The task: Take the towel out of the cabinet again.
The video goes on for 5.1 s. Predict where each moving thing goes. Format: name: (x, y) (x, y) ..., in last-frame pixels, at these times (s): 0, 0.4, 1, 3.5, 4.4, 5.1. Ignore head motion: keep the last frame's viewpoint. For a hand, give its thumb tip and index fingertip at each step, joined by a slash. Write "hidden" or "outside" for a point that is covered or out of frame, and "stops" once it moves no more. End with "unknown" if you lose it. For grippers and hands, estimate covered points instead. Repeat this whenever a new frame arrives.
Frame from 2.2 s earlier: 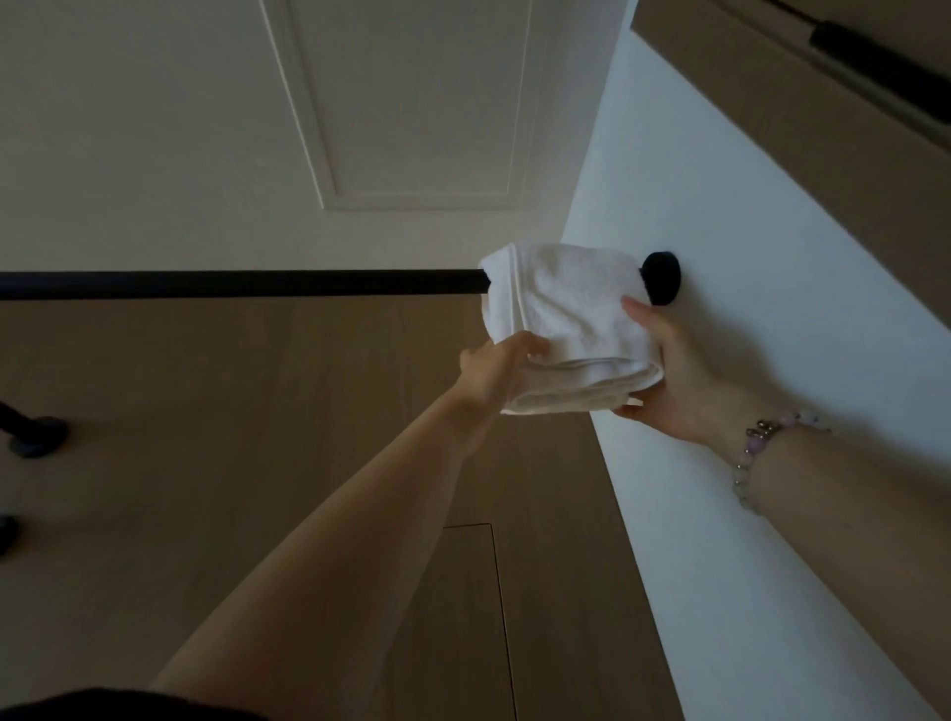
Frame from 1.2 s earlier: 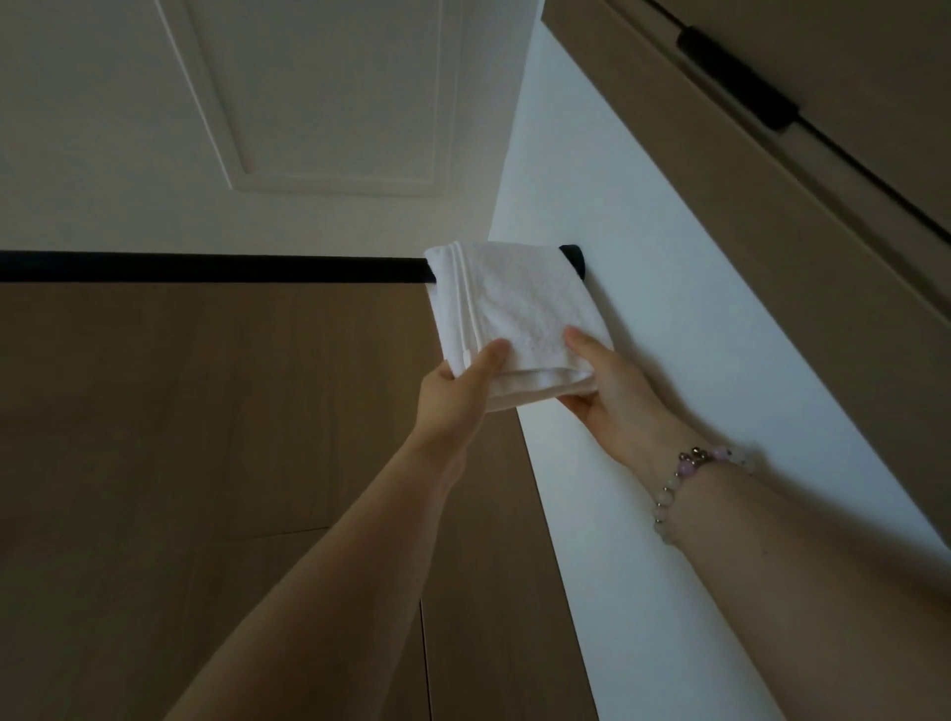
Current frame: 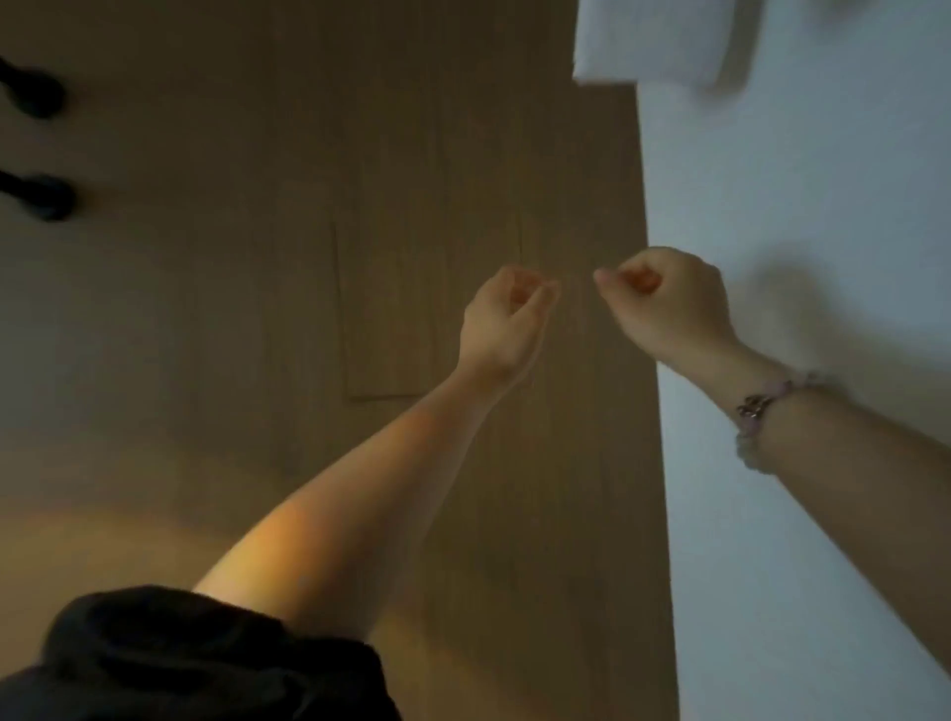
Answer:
left hand: (550, 278)/(547, 285) (380, 653)/(375, 624) outside outside outside outside
right hand: (599, 268)/(613, 289) (469, 633)/(470, 594) outside outside outside outside

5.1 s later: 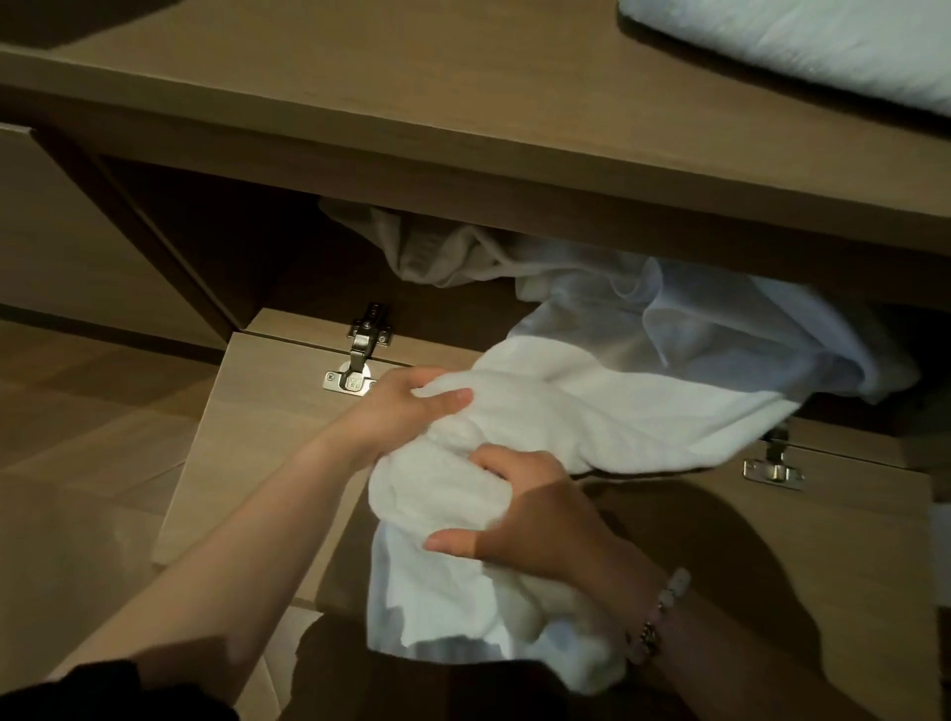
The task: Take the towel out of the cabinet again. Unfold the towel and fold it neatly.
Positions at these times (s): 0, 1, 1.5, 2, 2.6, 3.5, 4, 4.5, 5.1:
white hand towel: (520, 446) (433, 465) hidden hidden hidden hidden hidden hidden hidden
left hand: (466, 391)/(466, 387) (361, 324)/(382, 333) unknown
right hand: (429, 527)/(453, 465) (418, 411)/(428, 380) unknown

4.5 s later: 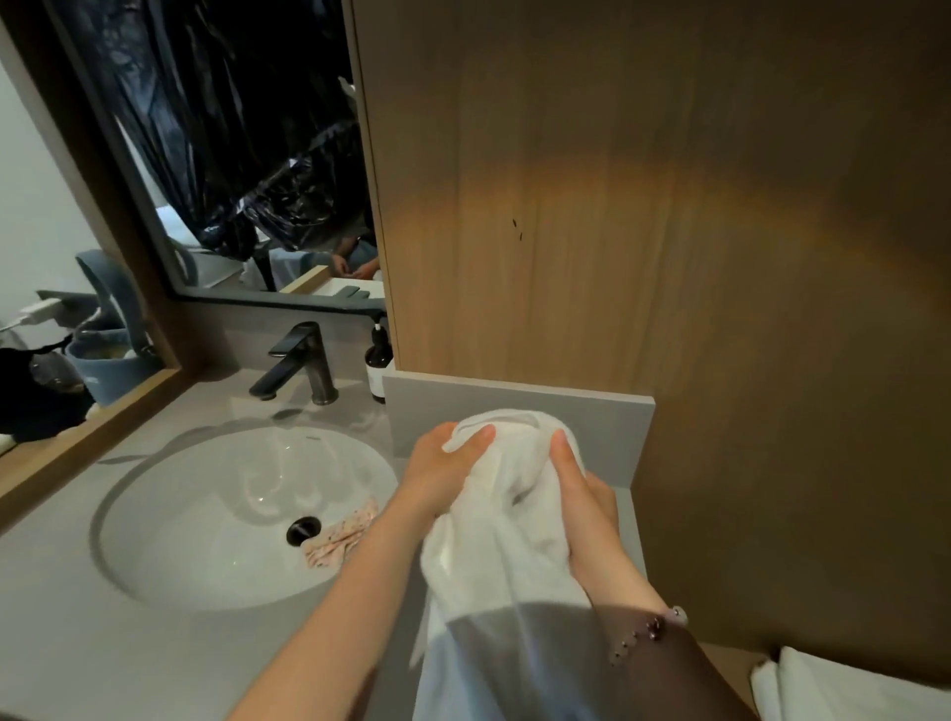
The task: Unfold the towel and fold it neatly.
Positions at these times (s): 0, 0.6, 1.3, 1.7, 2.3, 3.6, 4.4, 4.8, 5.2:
white hand towel: (505, 572) (506, 547) (486, 503) (493, 519) (485, 501) (517, 481) (508, 481) (497, 493) (510, 488)
left hand: (486, 425)/(484, 434) (477, 431)/(471, 400) (505, 389)/(493, 401) (513, 395)/(498, 401) (510, 377)/(491, 387) (447, 385)/(450, 398) (474, 386)/(472, 406) (528, 392)/(531, 413) (531, 463)/(517, 452)
right hand: (547, 433)/(533, 461) (544, 426)/(561, 477) (513, 381)/(545, 385) (532, 444)/(532, 446) (563, 395)/(550, 411) (625, 368)/(608, 380) (597, 368)/(594, 375) (570, 384)/(556, 386) (608, 376)/(584, 390)

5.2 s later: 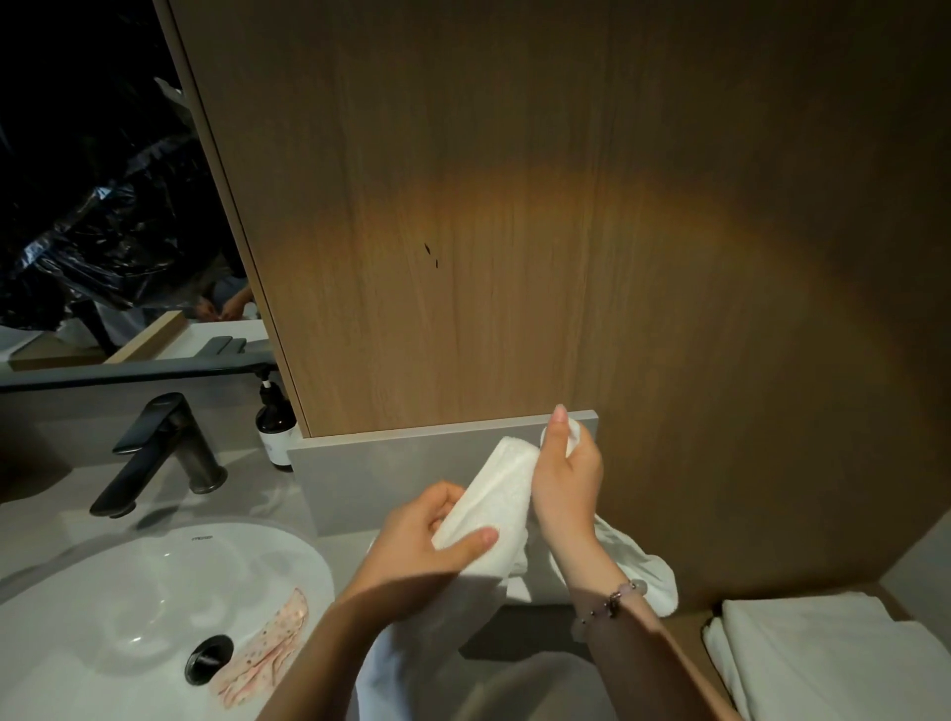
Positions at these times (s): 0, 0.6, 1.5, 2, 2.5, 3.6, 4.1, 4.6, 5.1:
white hand towel: (483, 565) (452, 557) (454, 546) (436, 558) (440, 540) (431, 561) (422, 561) (417, 548) (424, 557)
left hand: (502, 530)/(480, 517) (366, 513)/(371, 528) (415, 568)/(388, 555) (353, 615)/(331, 635) (403, 499)/(404, 483) (388, 477)/(395, 492) (360, 456)/(366, 481) (294, 408)/(305, 416) (359, 412)/(365, 423)
right hand: (561, 407)/(537, 426) (539, 425)/(556, 454) (503, 460)/(505, 475) (528, 460)/(534, 457) (483, 452)/(506, 420) (477, 462)/(485, 447) (484, 463)/(478, 475) (511, 433)/(551, 484) (486, 461)/(485, 476)

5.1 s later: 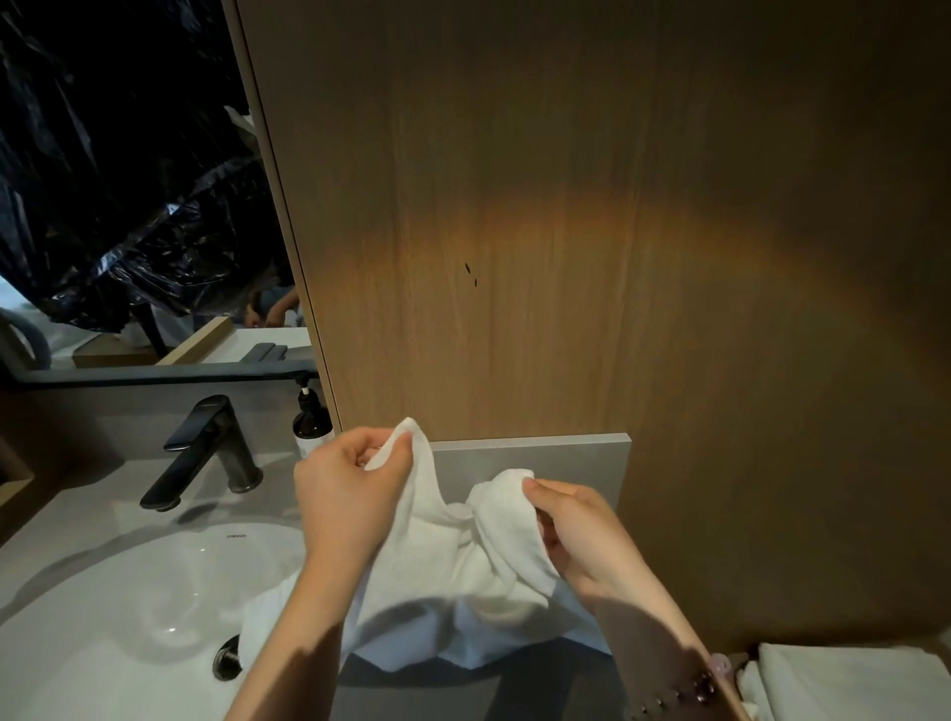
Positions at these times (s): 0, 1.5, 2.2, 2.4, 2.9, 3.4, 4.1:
white hand towel: (453, 572) (495, 586) (491, 588) (492, 584) (513, 598) (515, 600) (526, 603)
left hand: (396, 424)/(401, 435) (504, 502)/(509, 464) (514, 496)/(505, 472) (527, 509)/(516, 496) (502, 496)/(514, 510) (439, 527)/(436, 533) (438, 515)/(453, 513)
right hand: (518, 479)/(516, 494) (510, 472)/(493, 497) (546, 465)/(513, 466) (556, 457)/(519, 458) (598, 431)/(574, 443) (624, 434)/(594, 447) (635, 441)/(606, 456)

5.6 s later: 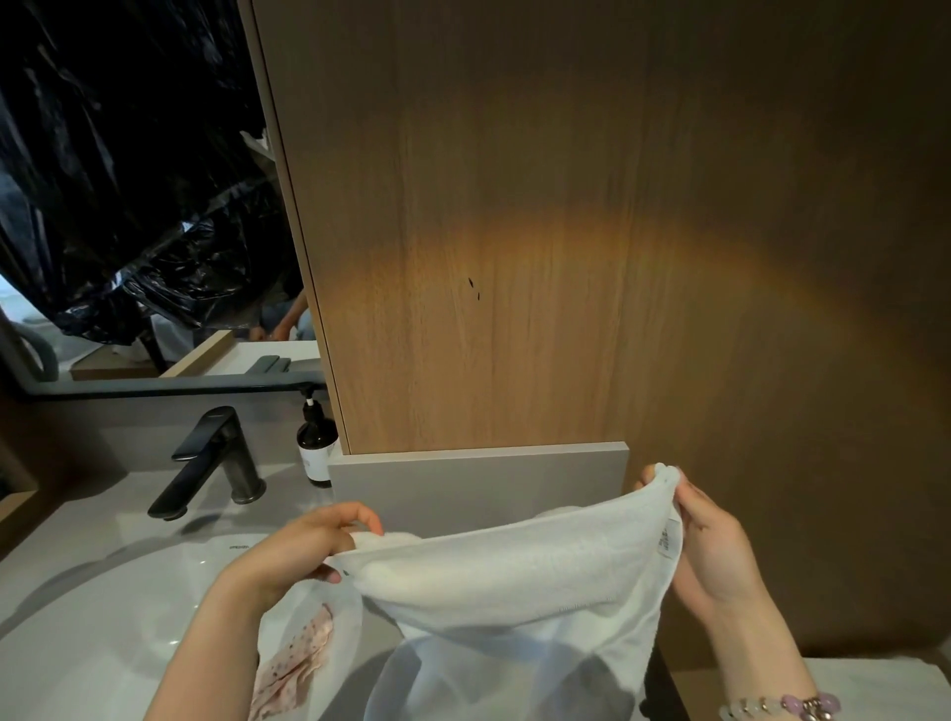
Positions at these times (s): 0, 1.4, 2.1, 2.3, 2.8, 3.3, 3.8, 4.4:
white hand towel: (520, 610) (534, 621) (530, 625) (539, 625) (550, 631) (592, 710) outside hidden
left hand: (348, 560)/(384, 549) (352, 550)/(366, 544) (325, 562)/(338, 559) (323, 550)/(354, 563) (328, 571)/(331, 582) (277, 615)/(270, 625) outside unknown
right hand: (663, 467)/(643, 486) (694, 474)/(664, 482) (687, 466)/(665, 479) (699, 475)/(674, 482) (724, 463)/(680, 459) (785, 483)/(751, 468) outside outside

